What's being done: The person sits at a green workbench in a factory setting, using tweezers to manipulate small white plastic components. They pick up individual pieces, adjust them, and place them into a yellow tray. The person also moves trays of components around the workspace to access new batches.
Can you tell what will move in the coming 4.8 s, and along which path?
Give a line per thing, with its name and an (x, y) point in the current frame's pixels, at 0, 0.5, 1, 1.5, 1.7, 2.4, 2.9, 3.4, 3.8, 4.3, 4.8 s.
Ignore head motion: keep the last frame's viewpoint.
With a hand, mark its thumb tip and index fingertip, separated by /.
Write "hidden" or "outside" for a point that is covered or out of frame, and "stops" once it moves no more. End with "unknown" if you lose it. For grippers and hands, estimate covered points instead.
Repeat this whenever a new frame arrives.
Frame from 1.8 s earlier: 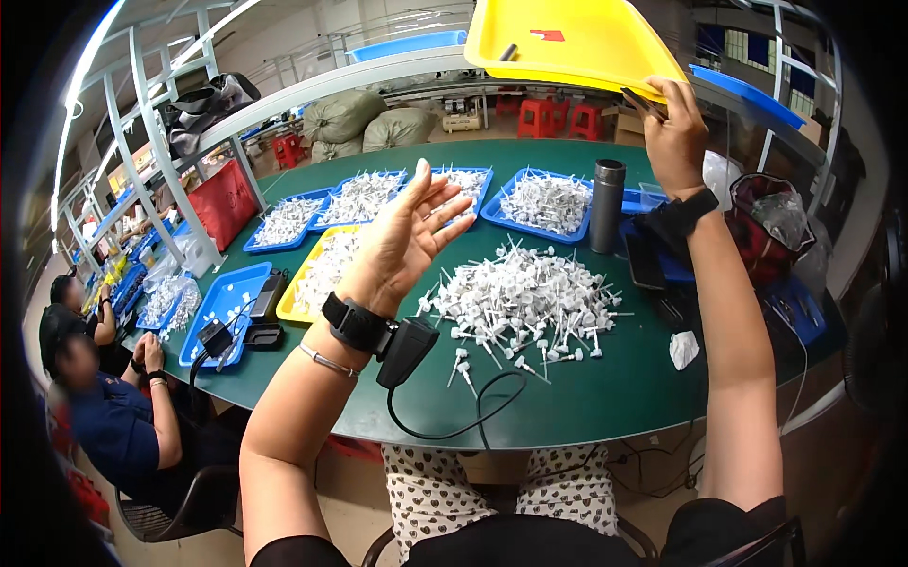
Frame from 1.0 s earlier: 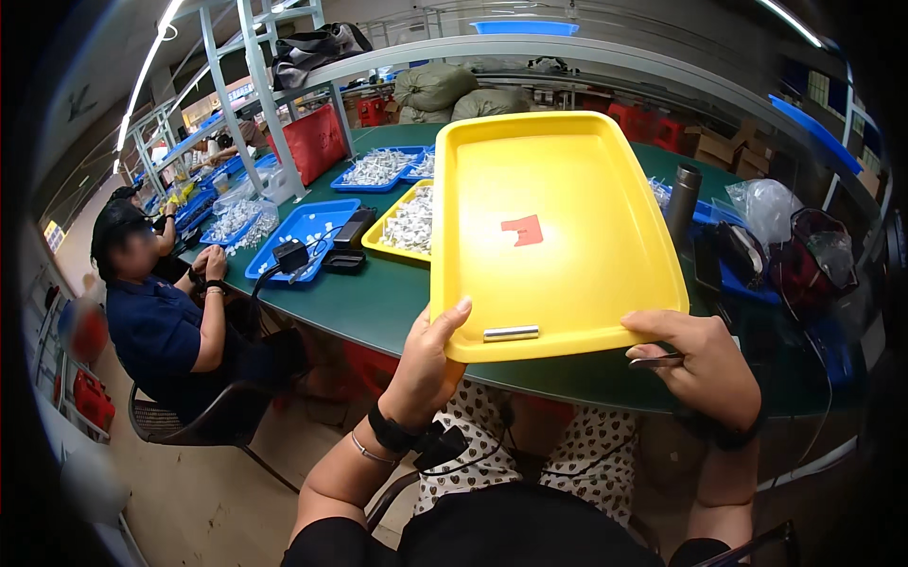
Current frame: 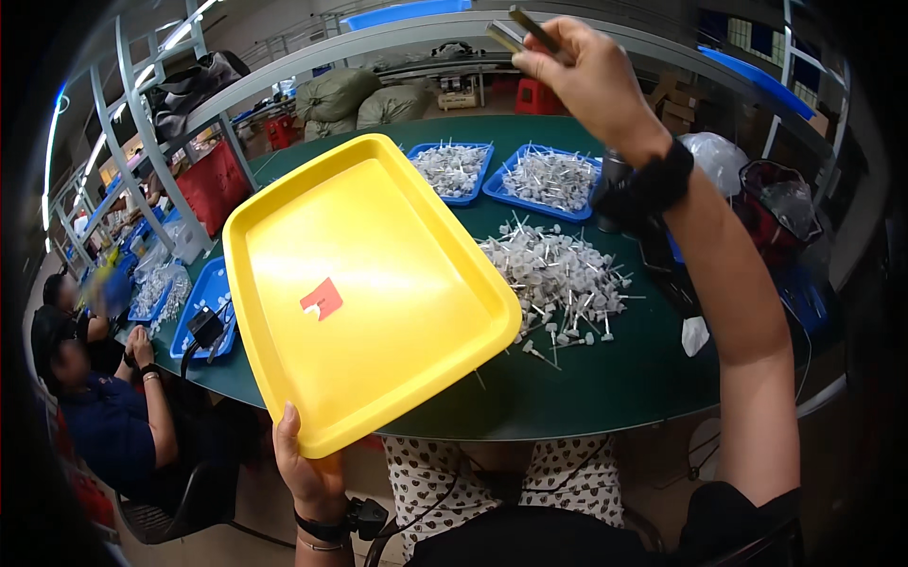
yellow tray with red sticker: (362, 291) (339, 311) (307, 400) (355, 452) (338, 443) (338, 440) (341, 437) (336, 386) (335, 354) (330, 346) (330, 346)
yellow tray full of white parts: (309, 262) (309, 262) (309, 262) (309, 262) (309, 262) (335, 259) (336, 247) (339, 227) stops
metal tweezers: (539, 34) (499, 138) (460, 243) (431, 323) (383, 285) (383, 262) (389, 236) (408, 225) (426, 215) (454, 200) (660, 360)
left hand: (281, 408)/(298, 379) (254, 447)/(268, 423) (218, 486)/(242, 464) (253, 503)/(275, 485) (247, 504)/(264, 487) (257, 510)/(274, 491) (261, 511)/(278, 493) (241, 443)/(264, 433) (259, 419)/(263, 405) (273, 420)/(237, 399) (466, 300)/(433, 284)
right hand: (521, 52)/(528, 41) outside (478, 116)/(471, 128) (414, 348)/(423, 349) (372, 310)/(385, 323) (373, 283)/(376, 288) (382, 256)/(380, 257) (385, 226)/(386, 224) (389, 223)/(389, 226) (439, 170)/(430, 178) (634, 380)/(616, 382)

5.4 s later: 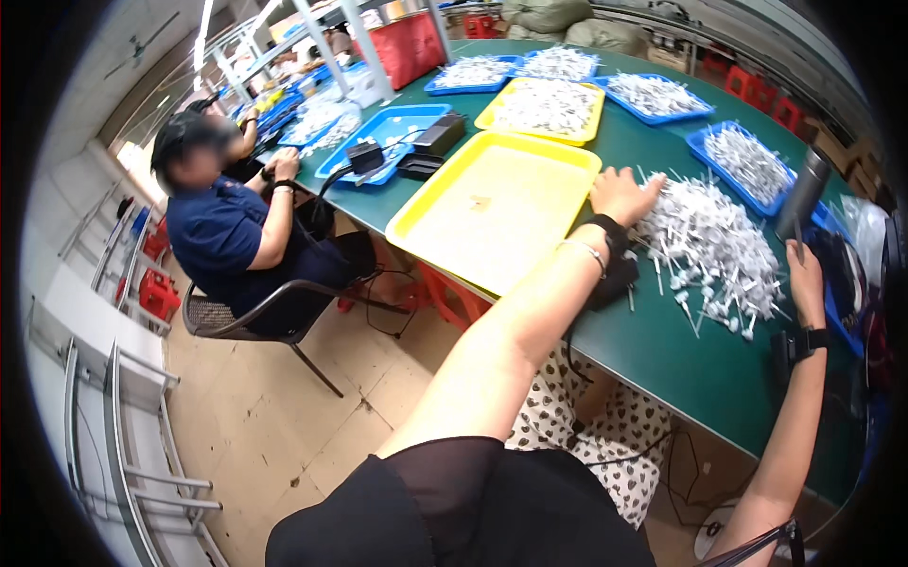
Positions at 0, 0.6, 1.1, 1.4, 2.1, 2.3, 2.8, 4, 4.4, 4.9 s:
metal tweezers: (799, 241) (759, 224) (752, 239) (742, 231) (716, 213) (721, 218) hidden (760, 335) (725, 442) (806, 437)
pile of white plastic parts: (709, 248) (715, 247) (709, 253) (720, 257) (703, 269) (705, 261) (719, 260) (697, 252) stops
left hand: (662, 180)/(623, 172) (679, 213)/(661, 198) (681, 237)/(664, 218) (685, 243)/(663, 223) (662, 271)/(647, 236) (666, 270)/(652, 232) (674, 288)/(660, 243) (621, 306)/(619, 275) (617, 298)/(617, 271) (613, 299)/(615, 275)
right hand: (790, 245)/(789, 243) (755, 232)/(752, 227) (750, 244)/(745, 238) (756, 219)/(753, 209) (715, 231)/(710, 224) (727, 234)/(718, 228) (818, 172)/(814, 164) (755, 352)/(733, 349) (747, 437)/(714, 425) (801, 433)/(792, 427)

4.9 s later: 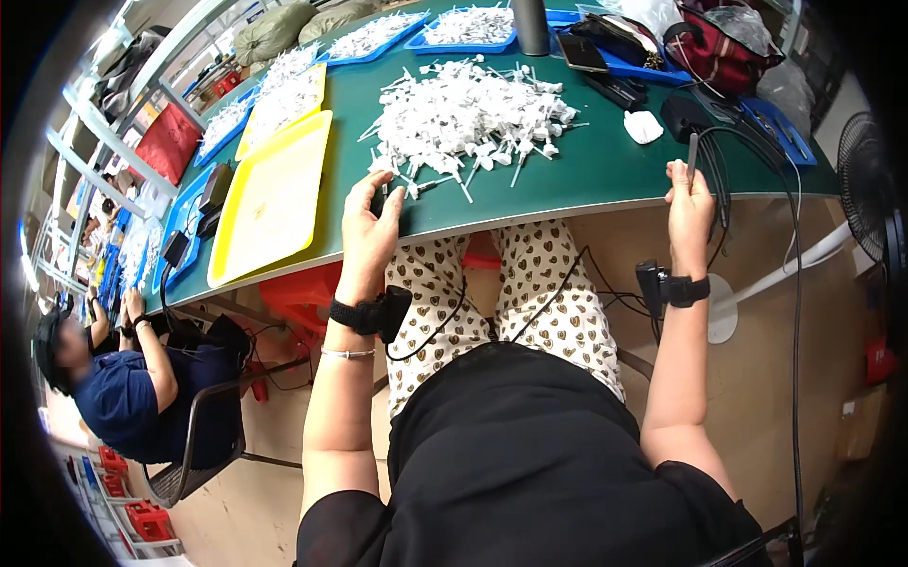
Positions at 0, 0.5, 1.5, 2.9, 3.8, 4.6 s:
metal tweezers: (691, 162) (685, 133) hidden (554, 236) (551, 255) (515, 284)
white plastic stemmed part: hidden hidden hidden (439, 264) (459, 298) (455, 308)
left hand: (401, 193)/(390, 175) (403, 195)/(393, 178) (421, 196)/(423, 180) (456, 278)/(462, 260) (464, 315)/(473, 295) (462, 319)/(460, 309)
right hand: (680, 161)/(669, 168) (673, 133)/(660, 138) outside/(751, 540) (560, 235)/(532, 219) (547, 268)/(518, 250) (477, 301)/(472, 283)

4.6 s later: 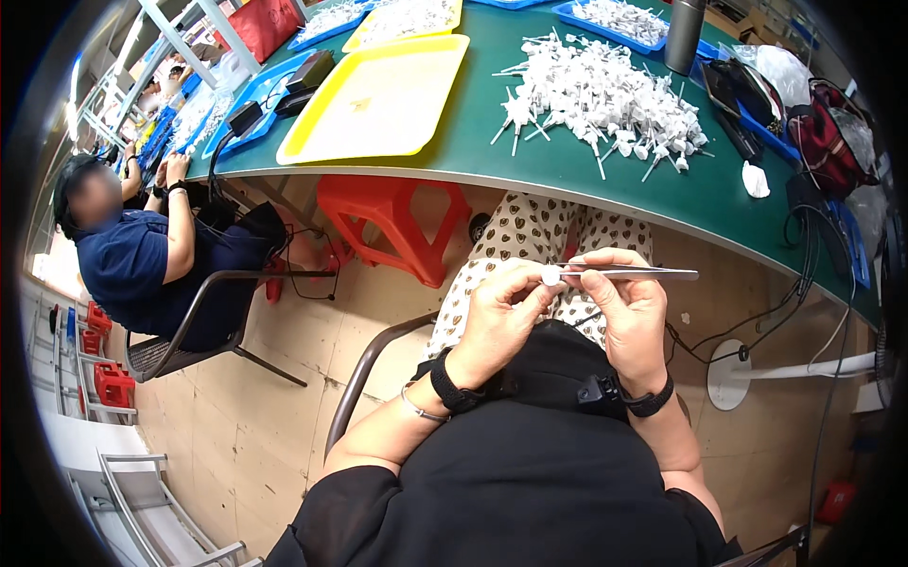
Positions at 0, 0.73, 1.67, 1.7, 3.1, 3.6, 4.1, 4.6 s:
white plastic stemmed part: (552, 275) (548, 281) (552, 287) stops
left hand: (555, 288)/(557, 277) (558, 290)/(563, 278) (553, 295)/(560, 282) (553, 295)/(560, 282) (554, 300)/(559, 290) (553, 299)/(559, 289) (555, 302)/(560, 293) (556, 305)/(561, 296)
right hand: (587, 276)/(587, 256) (590, 275)/(587, 250) (573, 280)/(573, 271) (573, 281)/(572, 271) (571, 283)/(570, 278) stops

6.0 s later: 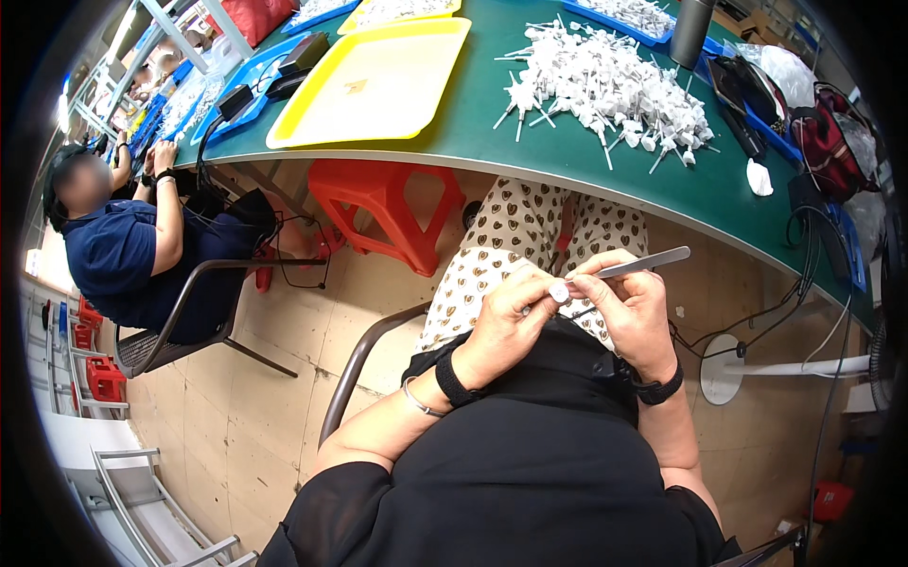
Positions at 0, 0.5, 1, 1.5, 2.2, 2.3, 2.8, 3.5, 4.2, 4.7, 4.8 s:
metal tweezers: (630, 266) (631, 268) (626, 273) (633, 271) (629, 264) (630, 264) (630, 268) (617, 291) (628, 273) (637, 266) (641, 265)
left hand: (560, 299)/(565, 290) (558, 299)/(564, 289) (561, 300)/(566, 290) (556, 293)/(560, 291) (556, 292)/(560, 290) (556, 292)/(561, 290) (558, 294)/(562, 295) (562, 305)/(570, 298) (558, 291)/(563, 290) (549, 293)/(566, 272) (542, 295)/(567, 271)
right hand: (582, 280)/(577, 275) (582, 278)/(578, 272) (577, 285)/(575, 280) (582, 279)/(579, 272) (583, 273)/(578, 268) (583, 272)/(578, 268) (580, 280)/(577, 277) (578, 297)/(576, 287) (581, 279)/(576, 271) (591, 269)/(589, 257) (594, 267)/(593, 253)

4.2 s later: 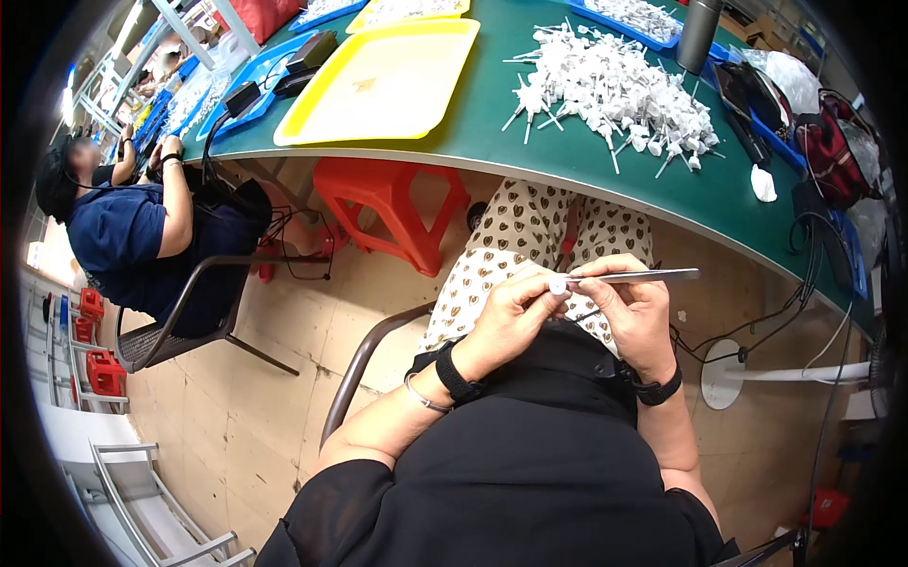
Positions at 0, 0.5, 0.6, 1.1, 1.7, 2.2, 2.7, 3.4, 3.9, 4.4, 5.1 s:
metal tweezers: (633, 276) (642, 270) (646, 269) (669, 259) (718, 257) (708, 259) (654, 270) (645, 282) (641, 280) (643, 274) (646, 274)
white plastic stemmed part: (558, 285) (558, 286) (561, 292) (557, 260) hidden hidden hidden hidden hidden hidden hidden
white plastic stemmed part: hidden hidden hidden hidden hidden (503, 78) (571, 265) (566, 278) stops
left hand: (563, 293)/(568, 292) (554, 294)/(571, 274) (547, 296)/(573, 273) (544, 253)/(564, 233) (513, 107)/(503, 102) (511, 100)/(508, 97) (572, 281)/(576, 270) (563, 290)/(568, 278) stops
right hand: (586, 281)/(581, 273) (597, 272)/(595, 260) (599, 269)/(599, 256) (633, 256)/(633, 240) (693, 247)/(690, 234) (680, 248)/(676, 235) (610, 266)/(609, 251) (594, 277)/(593, 268) stops

